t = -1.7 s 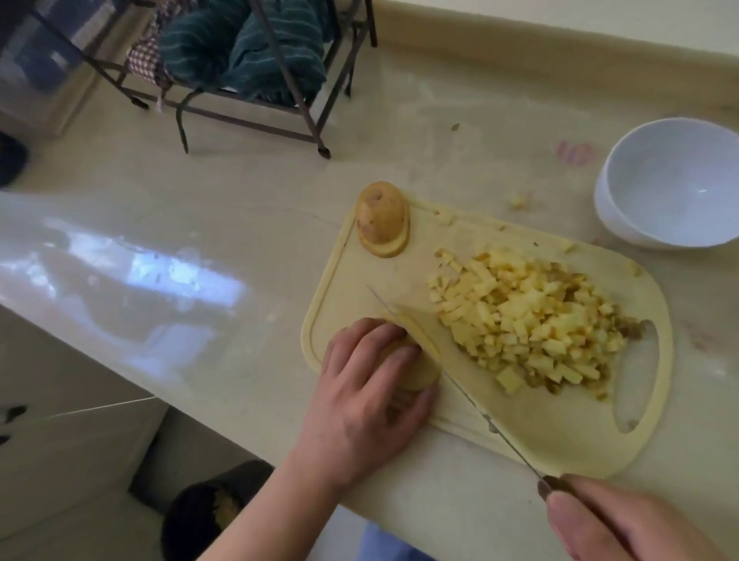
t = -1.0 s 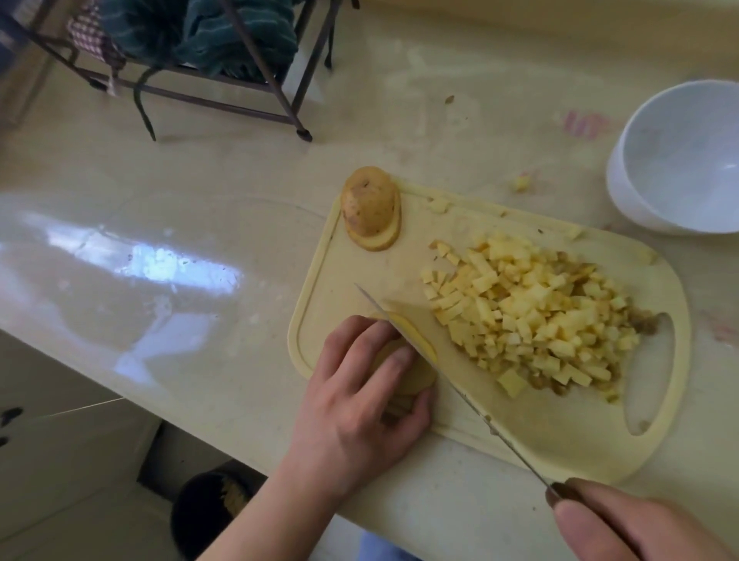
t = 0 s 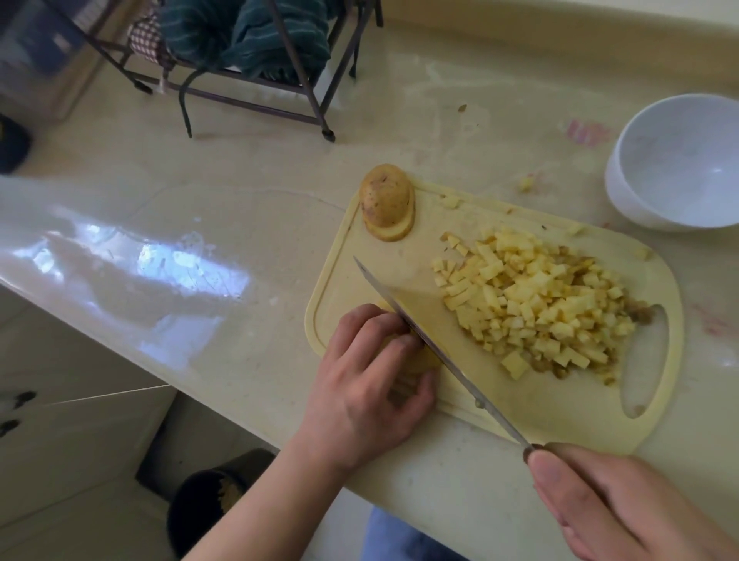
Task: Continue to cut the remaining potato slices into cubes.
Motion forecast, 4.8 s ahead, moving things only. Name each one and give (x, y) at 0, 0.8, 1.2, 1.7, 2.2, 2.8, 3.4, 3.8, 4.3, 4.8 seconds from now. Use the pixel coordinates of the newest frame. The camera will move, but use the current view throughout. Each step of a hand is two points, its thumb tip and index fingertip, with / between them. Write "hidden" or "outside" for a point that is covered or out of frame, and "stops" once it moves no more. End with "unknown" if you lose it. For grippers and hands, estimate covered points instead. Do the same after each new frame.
cleaver with wooden handle: (460, 376) (443, 357) (445, 369) (456, 387) (432, 358) (441, 386) (408, 348) (415, 363) (432, 397) (398, 352)
left hand: (422, 353)/(409, 333) (421, 351)/(410, 332) (407, 350)/(399, 340) (406, 352)/(401, 340) (406, 352)/(403, 339) (400, 358)/(396, 348) (397, 358)/(393, 351) (393, 361)/(389, 359) (390, 359)/(393, 363) (393, 363)/(392, 367)
right hand: (522, 461)/(529, 483) (501, 426)/(528, 469) (504, 450)/(533, 478) (509, 442)/(536, 481) (486, 427)/(516, 460) (495, 467)/(531, 499) (464, 406)/(496, 446) (476, 438)/(514, 484) (491, 497)/(522, 499) (456, 414)/(493, 456)

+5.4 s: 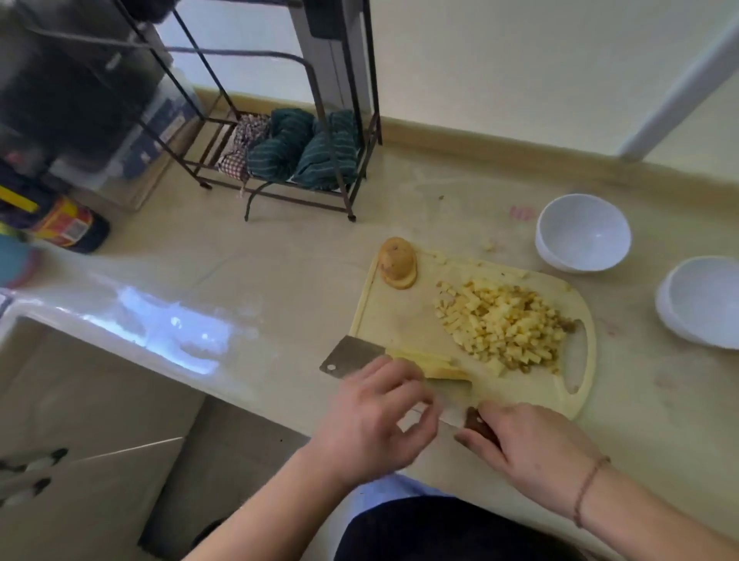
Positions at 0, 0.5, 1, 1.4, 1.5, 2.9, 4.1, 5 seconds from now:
cleaver with wooden handle: (436, 401) (420, 407) (417, 409) (478, 455) (515, 464) (477, 383) (456, 378) (456, 384)
stack of potato slices: (424, 364) (428, 362) (429, 363) (420, 360) (421, 359) (417, 349) (413, 343) (433, 326)
left hand: (437, 400)/(423, 397) (435, 371)/(418, 338) (425, 369)/(428, 338) (418, 364)/(427, 332) (418, 363)/(428, 331) (421, 375)/(405, 328) (428, 361)/(409, 320) (423, 357)/(425, 341)
right hand: (480, 446)/(482, 433) (454, 473)/(453, 416) (454, 470)/(458, 420) (537, 496)/(579, 517) (577, 519)/(617, 542) (507, 446)/(515, 488) (479, 429)/(489, 478) (484, 441)/(491, 482)

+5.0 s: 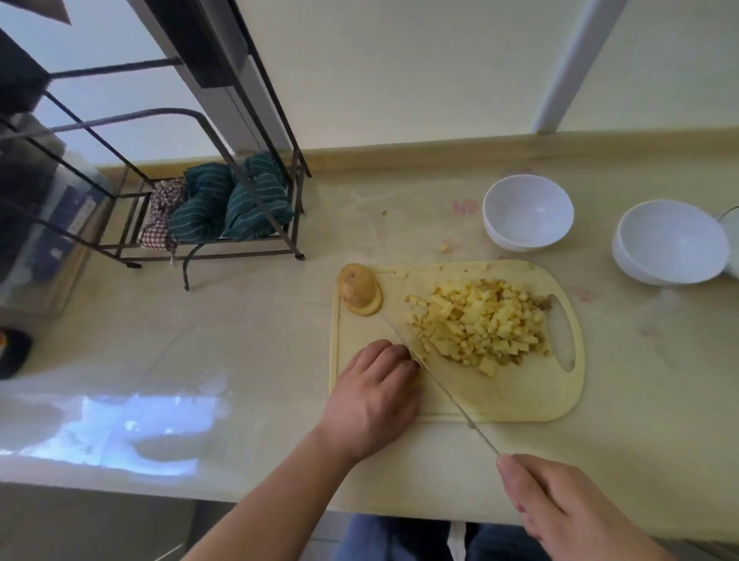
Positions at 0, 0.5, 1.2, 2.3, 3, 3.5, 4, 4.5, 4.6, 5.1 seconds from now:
cleaver with wooden handle: (454, 401) (455, 406) (445, 378) (452, 376) (444, 412) (423, 385) (430, 397) (426, 405) (418, 394) (433, 372)
left hand: (413, 379)/(410, 362) (412, 374)/(413, 364) (411, 381)/(404, 368) (410, 377)/(406, 368) (405, 380)/(398, 373) (405, 381)/(399, 373) (402, 383)/(393, 380) (402, 385)/(394, 379) (402, 385)/(394, 377) (400, 387)/(390, 382)
right hand: (501, 458)/(522, 499) (497, 453)/(527, 509) (485, 425)/(516, 478) (489, 416)/(523, 475) (493, 472)/(512, 515) (462, 430)/(498, 483) (474, 448)/(507, 496) (468, 460)/(502, 500) (457, 442)/(493, 488) (472, 423)/(501, 468)

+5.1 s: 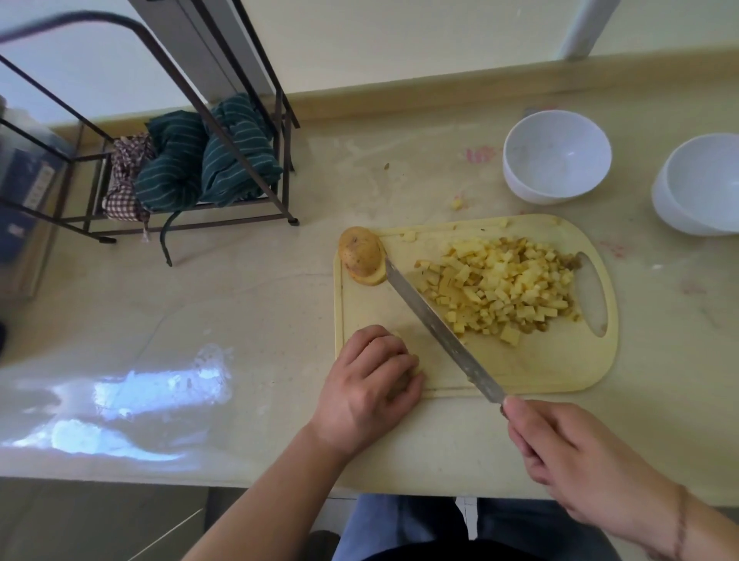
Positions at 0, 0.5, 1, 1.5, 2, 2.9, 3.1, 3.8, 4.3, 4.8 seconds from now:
cleaver with wooden handle: (454, 347) (441, 387) (415, 363) (443, 354) (426, 388) (396, 354) (429, 349) (403, 374) (401, 375) (384, 361)
left hand: (414, 362)/(402, 356) (409, 363)/(401, 360) (410, 364)/(403, 359) (404, 366)/(397, 366) (392, 364)/(389, 362) (390, 363)/(389, 361) (387, 368)/(380, 362) (384, 368)/(382, 366) (384, 366)/(382, 365) (380, 364)/(376, 360)
right hand: (504, 404)/(535, 450) (502, 452)/(535, 488) (459, 412)/(499, 454) (494, 406)/(533, 456) (485, 449)/(522, 477) (444, 404)/(485, 445) (481, 393)/(523, 436) (456, 428)/(504, 457) (453, 432)/(501, 461) (437, 411)/(481, 438)

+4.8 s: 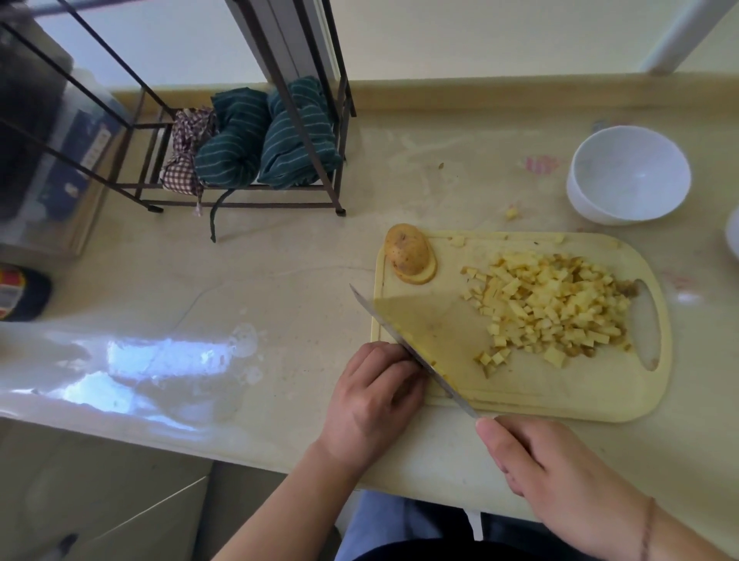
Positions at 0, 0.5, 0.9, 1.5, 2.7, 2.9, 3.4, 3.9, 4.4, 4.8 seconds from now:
cleaver with wooden handle: (427, 367) (527, 339) (582, 364) (568, 372) (616, 399) (600, 392) (598, 356) (501, 369) (524, 353) (587, 352)
stack of potato slices: (426, 354) (536, 321) (618, 336) hidden hidden hidden hidden hidden hidden hidden
rounded potato end with skin: (408, 249) (408, 249) (408, 249) (408, 249) (412, 250) (414, 250) (409, 268) (387, 282) (397, 262) (435, 255)
flat oval potato slice: (418, 271) (418, 271) (418, 271) (418, 271) (425, 264) (425, 264) (423, 285) (403, 298) (406, 299) (409, 304)
left hand: (414, 367)/(411, 362) (485, 336)/(482, 332) (490, 385)/(484, 399) (534, 330)/(491, 345) (433, 277)/(419, 222) (431, 275)/(419, 222) (428, 295)/(405, 238) (407, 301)/(384, 258) (420, 281)/(400, 237) (457, 266)/(437, 209)
right hand: (487, 428)/(520, 459) (612, 393)/(626, 430) (667, 415)/(709, 419) (605, 418)/(620, 386) outside/(737, 476) outside/(723, 473) (688, 447)/(700, 489) (560, 410)/(564, 475) (582, 394)/(566, 464) (680, 455)/(613, 488)

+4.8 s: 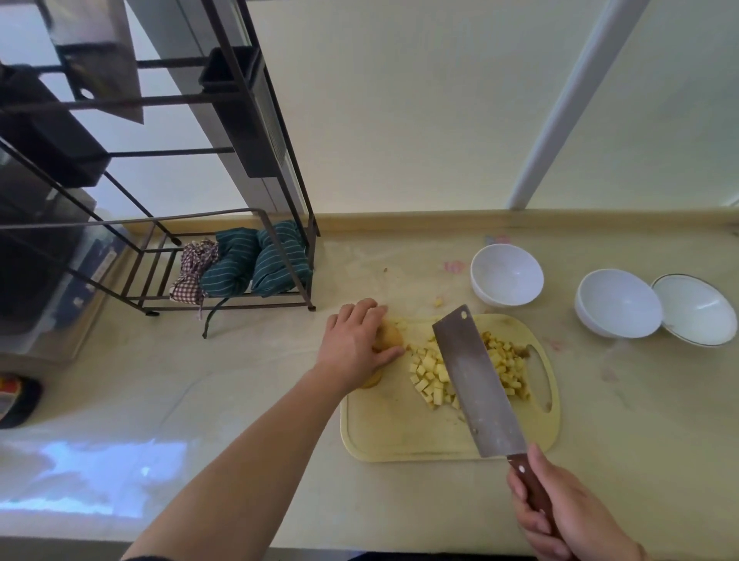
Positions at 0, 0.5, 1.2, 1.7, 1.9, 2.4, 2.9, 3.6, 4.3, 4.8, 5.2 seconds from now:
cleaver with wooden handle: (485, 399) (446, 408) (431, 418) (429, 417) (433, 420) (418, 409) (417, 412) (434, 428) (414, 412) (431, 416) (422, 421)
flat oval potato slice: (369, 377) (379, 406) (404, 424) stops
left hand: (402, 344)/(384, 303) (394, 416)/(376, 385) (416, 432)/(401, 412) (413, 428)/(400, 415) (412, 427)/(400, 413) (411, 427)/(400, 412) (411, 427)/(400, 415) (409, 428)/(398, 417) (408, 428)/(400, 416) (410, 428)/(404, 426) (410, 434)/(402, 430)
right hand: (532, 456)/(519, 500) (482, 438)/(509, 489) (483, 447)/(503, 465) (481, 444)/(500, 463) (477, 443)/(499, 464) (467, 433)/(488, 457) (465, 437)/(494, 462) (484, 458)/(515, 476) (461, 441)/(488, 471) (480, 447)/(511, 474) (470, 446)/(497, 469)

